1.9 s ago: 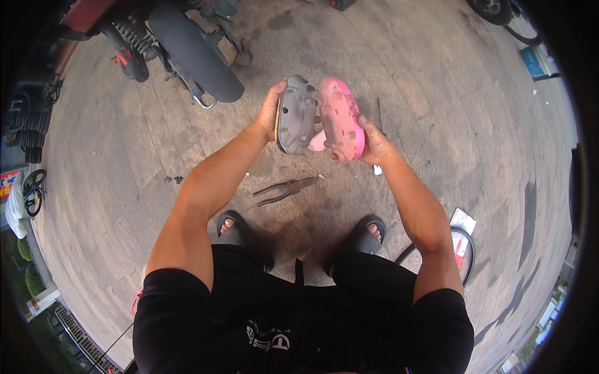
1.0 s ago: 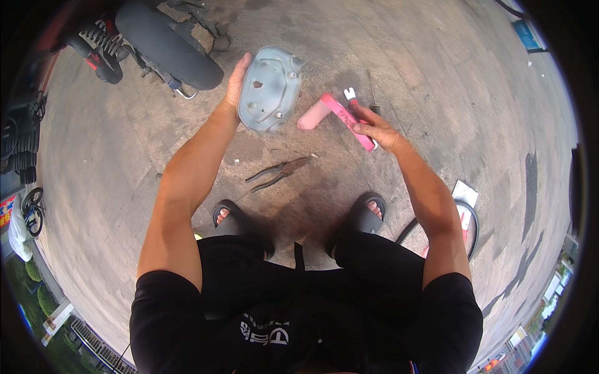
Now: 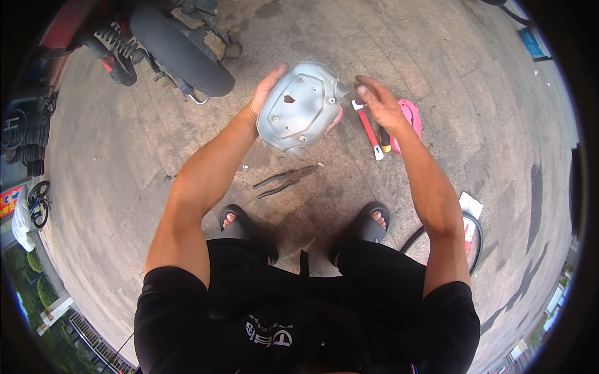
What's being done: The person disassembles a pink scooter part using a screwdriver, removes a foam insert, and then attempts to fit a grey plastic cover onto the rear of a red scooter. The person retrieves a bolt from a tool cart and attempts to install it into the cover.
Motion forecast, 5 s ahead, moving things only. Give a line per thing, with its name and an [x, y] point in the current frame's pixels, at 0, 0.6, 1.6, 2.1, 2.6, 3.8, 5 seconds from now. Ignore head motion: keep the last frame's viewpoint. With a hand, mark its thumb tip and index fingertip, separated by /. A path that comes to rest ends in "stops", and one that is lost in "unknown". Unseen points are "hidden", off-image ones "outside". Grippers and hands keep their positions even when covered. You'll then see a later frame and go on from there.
grey plastic backrest pad with black and tan face: [299, 107] [329, 84] [329, 74] hidden hidden hidden hidden
left hand: [281, 62]/[321, 80] [307, 87]/[313, 80] [280, 81]/[292, 58] unknown
right hand: [358, 92]/[361, 84] [363, 73]/[362, 74] [388, 136]/[410, 113] [391, 36]/[398, 21] unknown

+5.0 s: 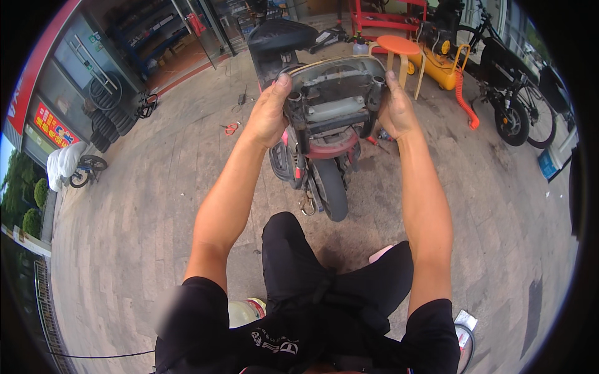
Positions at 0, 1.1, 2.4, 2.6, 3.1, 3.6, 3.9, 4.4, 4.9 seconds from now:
left hand: [281, 71]/[308, 74] [310, 104]/[307, 85] [249, 78]/[291, 72] [262, 89]/[293, 78] [308, 114]/[305, 88] [314, 109]/[306, 89] [318, 109]/[311, 91] [278, 74]/[307, 70] [318, 106]/[313, 82]
right hand: [389, 70]/[367, 67] [386, 80]/[365, 68] [384, 79]/[363, 70] [382, 81]/[362, 72] [383, 79]/[364, 71] [387, 76]/[367, 65] [387, 78]/[368, 68] [388, 74]/[365, 66] [394, 75]/[371, 64]

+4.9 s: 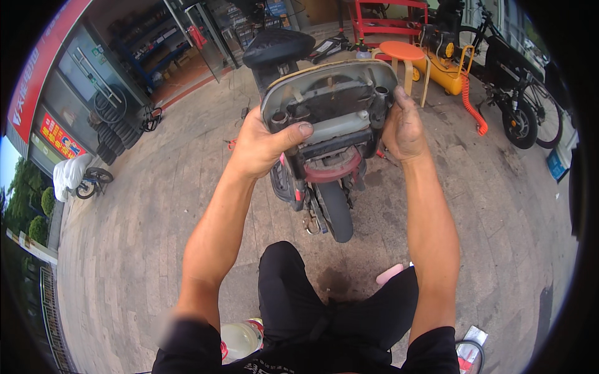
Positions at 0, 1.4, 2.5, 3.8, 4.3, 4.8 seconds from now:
left hand: [310, 127]/[305, 97] [291, 105]/[296, 99] [304, 125]/[295, 104] [294, 133]/[290, 117] [297, 130]/[298, 118] [305, 117]/[296, 98]
right hand: [399, 84]/[372, 73] [390, 90]/[371, 87] [374, 107]/[364, 94] [379, 106]/[364, 99] [364, 107]/[356, 98] [359, 106]/[355, 101]

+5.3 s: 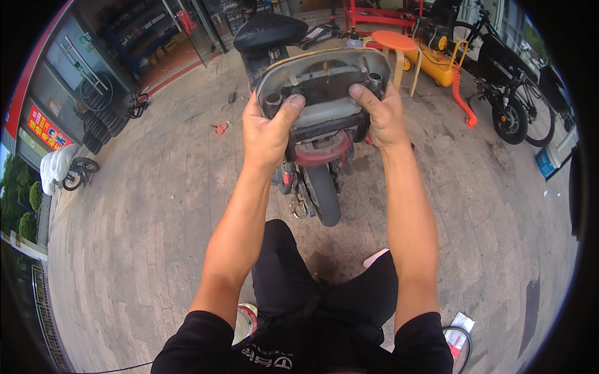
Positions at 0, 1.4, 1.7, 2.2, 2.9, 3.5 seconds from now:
left hand: [301, 99]/[291, 81] [297, 102]/[289, 81] [297, 101]/[289, 79] [295, 99]/[290, 85] [284, 101]/[283, 83] [248, 93]/[277, 74]
right hand: [353, 87]/[355, 70] [349, 89]/[351, 72] [349, 88]/[352, 70] [349, 90]/[351, 73] [365, 84]/[357, 68] [366, 79]/[354, 70]

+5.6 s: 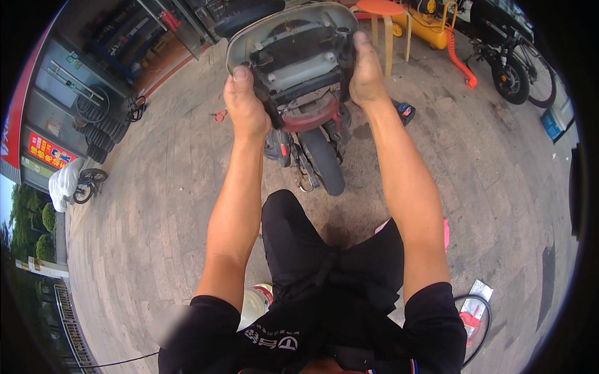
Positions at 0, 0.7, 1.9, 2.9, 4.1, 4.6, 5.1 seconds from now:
grey plastic backrest pad with black and tan face: [293, 49] [293, 48] [297, 53] [290, 53] [340, 116] [343, 110] [342, 110]
left hand: [238, 68]/[252, 52] [271, 68]/[261, 56] [210, 79]/[250, 52] [277, 62]/[268, 44] [277, 108]/[295, 58] [282, 93]/[285, 53] [276, 88]/[290, 54]
right hand: [359, 33]/[331, 30] [354, 33]/[330, 30] [368, 32]/[342, 26] [326, 40]/[310, 20] [347, 71]/[331, 36] [335, 66]/[323, 38] [328, 60]/[319, 41]

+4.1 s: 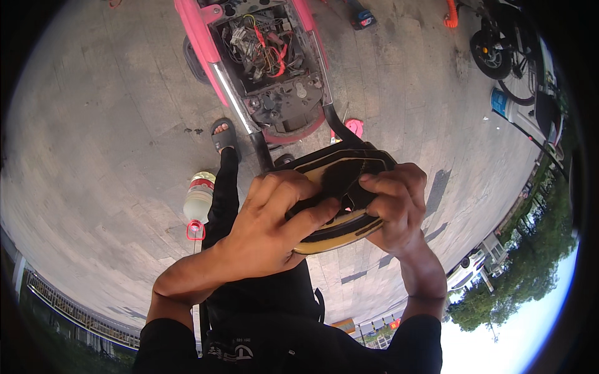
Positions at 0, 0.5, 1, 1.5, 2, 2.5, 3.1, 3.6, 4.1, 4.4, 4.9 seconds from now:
grey plastic backrest pad with black and tan face: [335, 199] [340, 205] [340, 205] [341, 198] [329, 179] [322, 163] [314, 162] [310, 142] [315, 153] [334, 181] [335, 186]
left hand: [305, 235]/[334, 206] [315, 236]/[331, 214] [314, 240]/[336, 220] [310, 264]/[340, 199] [306, 227]/[328, 191] [309, 199]/[321, 167] [310, 163]/[287, 124] [275, 168]/[273, 135] [279, 173]/[271, 149] [317, 215]/[301, 157] [274, 239]/[261, 186]
right hand: [362, 203]/[376, 204] [357, 216]/[369, 209] [356, 221]/[364, 209] [363, 229]/[411, 215] [311, 259]/[329, 243] [323, 258]/[333, 248] [328, 255]/[331, 249] [316, 255]/[317, 249] [306, 258]/[305, 254] [318, 251]/[317, 246] [320, 238]/[321, 229]

